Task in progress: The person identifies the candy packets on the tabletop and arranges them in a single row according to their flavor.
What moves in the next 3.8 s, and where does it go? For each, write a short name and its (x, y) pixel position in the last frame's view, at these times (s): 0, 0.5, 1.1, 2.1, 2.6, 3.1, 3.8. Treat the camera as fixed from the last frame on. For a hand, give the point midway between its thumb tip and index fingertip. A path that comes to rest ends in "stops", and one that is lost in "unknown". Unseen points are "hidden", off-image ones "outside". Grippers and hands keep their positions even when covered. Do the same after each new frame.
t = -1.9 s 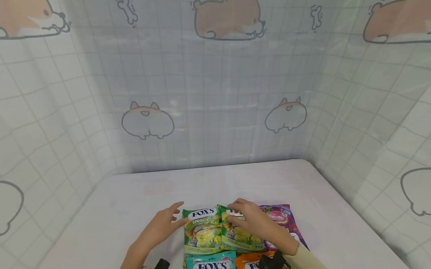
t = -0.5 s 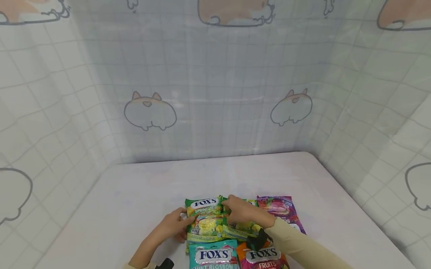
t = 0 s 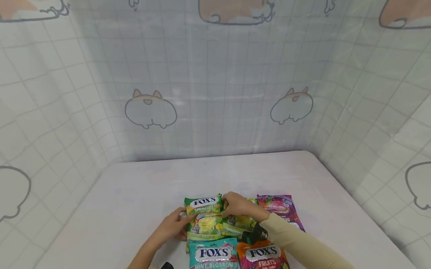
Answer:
green Fox's Spring Tea candy packets: (205, 217) (201, 216) (196, 211) (198, 210) (198, 211) (197, 211) (176, 210)
left hand: (184, 215) (180, 212) (174, 203) (174, 201) (175, 201) (174, 201) (152, 208)
right hand: (215, 216) (209, 209) (207, 205) (210, 204) (210, 208) (207, 208) (185, 208)

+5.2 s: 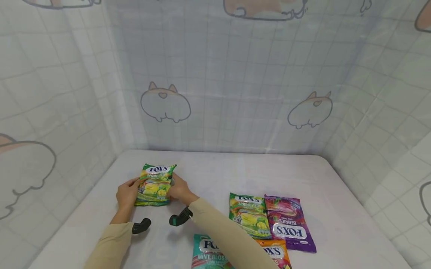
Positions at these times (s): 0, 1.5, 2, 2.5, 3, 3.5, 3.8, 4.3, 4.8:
left hand: (130, 182) (131, 183) (146, 169) (191, 182) (217, 203) (223, 209) (222, 211) stops
right hand: (160, 187) (160, 188) (172, 195) (206, 204) (234, 212) (251, 216) (255, 215) (253, 211) (254, 210)

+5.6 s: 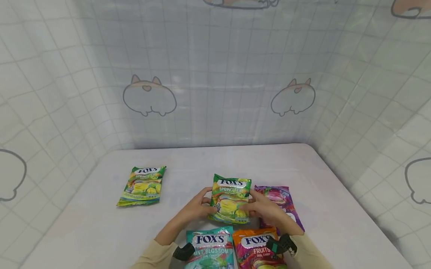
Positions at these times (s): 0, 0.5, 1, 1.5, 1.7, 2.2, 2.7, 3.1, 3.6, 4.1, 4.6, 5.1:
green Fox's Spring Tea candy packet: (230, 199) (225, 191) (224, 190) (224, 191) (224, 191) (223, 191) (223, 191) (223, 192) (210, 193) (193, 186) (180, 182) (180, 183)
left hand: (211, 201) (206, 192) (204, 192) (204, 192) (204, 192) (204, 192) (204, 193) (203, 193) (188, 197) (169, 191) (158, 187) (156, 188)
right hand: (234, 198) (229, 190) (229, 188) (229, 190) (229, 191) (228, 192) (228, 193) (227, 193) (214, 194) (197, 190) (186, 186) (184, 186)

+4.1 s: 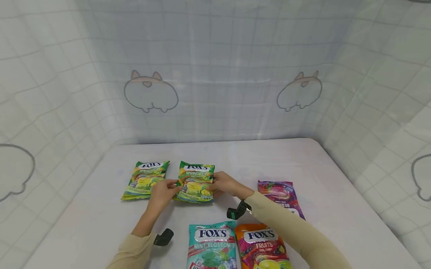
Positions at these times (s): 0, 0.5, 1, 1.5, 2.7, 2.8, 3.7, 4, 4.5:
green Fox's Spring Tea candy packet: (195, 182) (183, 178) stops
left hand: (172, 187) (161, 182) (159, 183) (159, 182) (187, 178) (199, 183) (246, 206) (251, 207) (259, 210)
right hand: (200, 186) (188, 181) (187, 181) (188, 182) (203, 179) (208, 180) (256, 196) (274, 198) (287, 201)

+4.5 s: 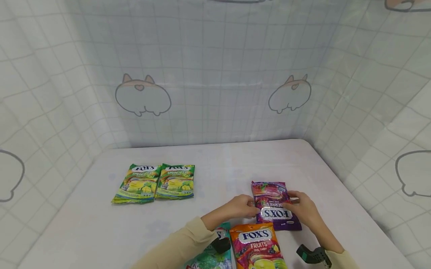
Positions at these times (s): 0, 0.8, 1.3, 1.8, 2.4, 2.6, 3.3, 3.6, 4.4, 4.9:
purple Fox's Berries candy packet: (274, 205) (273, 204) (266, 198) (250, 187) (229, 180) (226, 179) (224, 180) (224, 180) (222, 182) (220, 186)
left hand: (253, 210) (253, 208) (246, 199) (229, 185) (206, 178) (204, 177) (202, 177) (202, 177) (200, 181) (198, 186)
right hand: (281, 200) (280, 199) (273, 193) (257, 182) (235, 174) (233, 173) (230, 174) (230, 174) (228, 176) (227, 181)

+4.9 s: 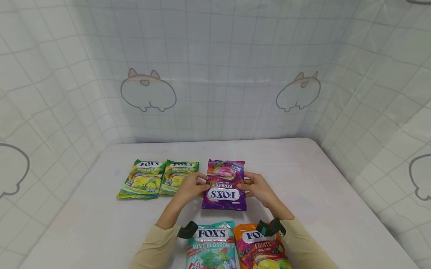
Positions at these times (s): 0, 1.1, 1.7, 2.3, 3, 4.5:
purple Fox's Berries candy packet: (225, 185) (215, 177) stops
left hand: (202, 184) (194, 177) (194, 178) (194, 178) (194, 177) (182, 233)
right hand: (232, 179) (222, 172) (221, 175) (221, 171) (222, 174) (227, 229)

